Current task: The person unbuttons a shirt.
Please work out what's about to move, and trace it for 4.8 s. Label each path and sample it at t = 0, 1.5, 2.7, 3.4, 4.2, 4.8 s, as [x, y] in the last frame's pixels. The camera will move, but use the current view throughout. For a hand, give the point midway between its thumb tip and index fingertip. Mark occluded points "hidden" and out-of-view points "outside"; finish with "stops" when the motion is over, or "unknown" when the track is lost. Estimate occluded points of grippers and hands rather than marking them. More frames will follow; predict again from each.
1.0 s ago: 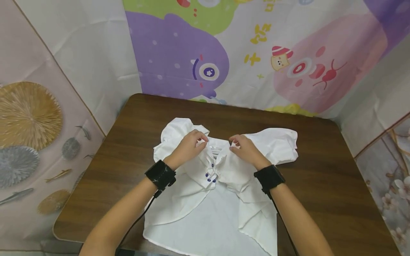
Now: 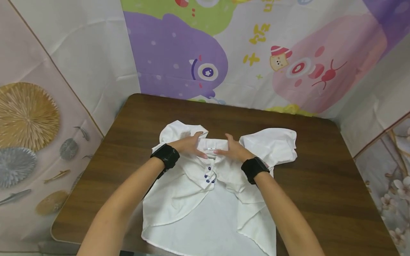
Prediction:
white short-sleeved button-up shirt: [215, 183] [217, 170] stops
left hand: [203, 143] [199, 107] [203, 136] [202, 134] [197, 185] [191, 192]
right hand: [219, 141] [241, 110] [221, 142] [224, 143] [256, 174] [266, 195]

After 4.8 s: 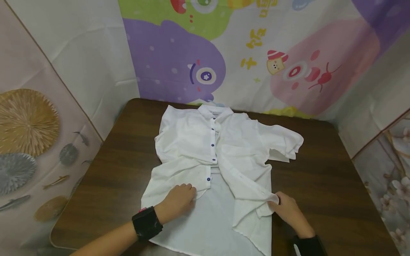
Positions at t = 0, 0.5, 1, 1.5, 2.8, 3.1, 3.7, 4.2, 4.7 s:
left hand: [191, 195] [184, 199] [172, 223] [181, 199] [182, 141] [181, 139] [183, 144] [181, 148] [179, 148]
right hand: [266, 197] [259, 186] [216, 222] [213, 219] [240, 154] unknown

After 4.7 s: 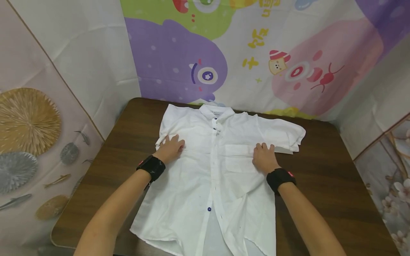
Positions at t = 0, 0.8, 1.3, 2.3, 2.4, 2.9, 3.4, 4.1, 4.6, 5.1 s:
left hand: [180, 148] [174, 146] [178, 148] [163, 171] [162, 171] [191, 156] [213, 142] [224, 133] [223, 131] [216, 129]
right hand: [252, 154] [249, 152] [257, 156] [271, 167] [271, 166] [222, 164] [209, 173] stops

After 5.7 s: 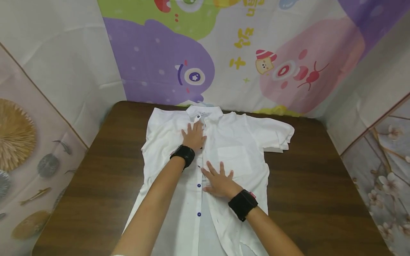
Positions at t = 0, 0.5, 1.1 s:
left hand: [203, 130] [199, 155] unknown

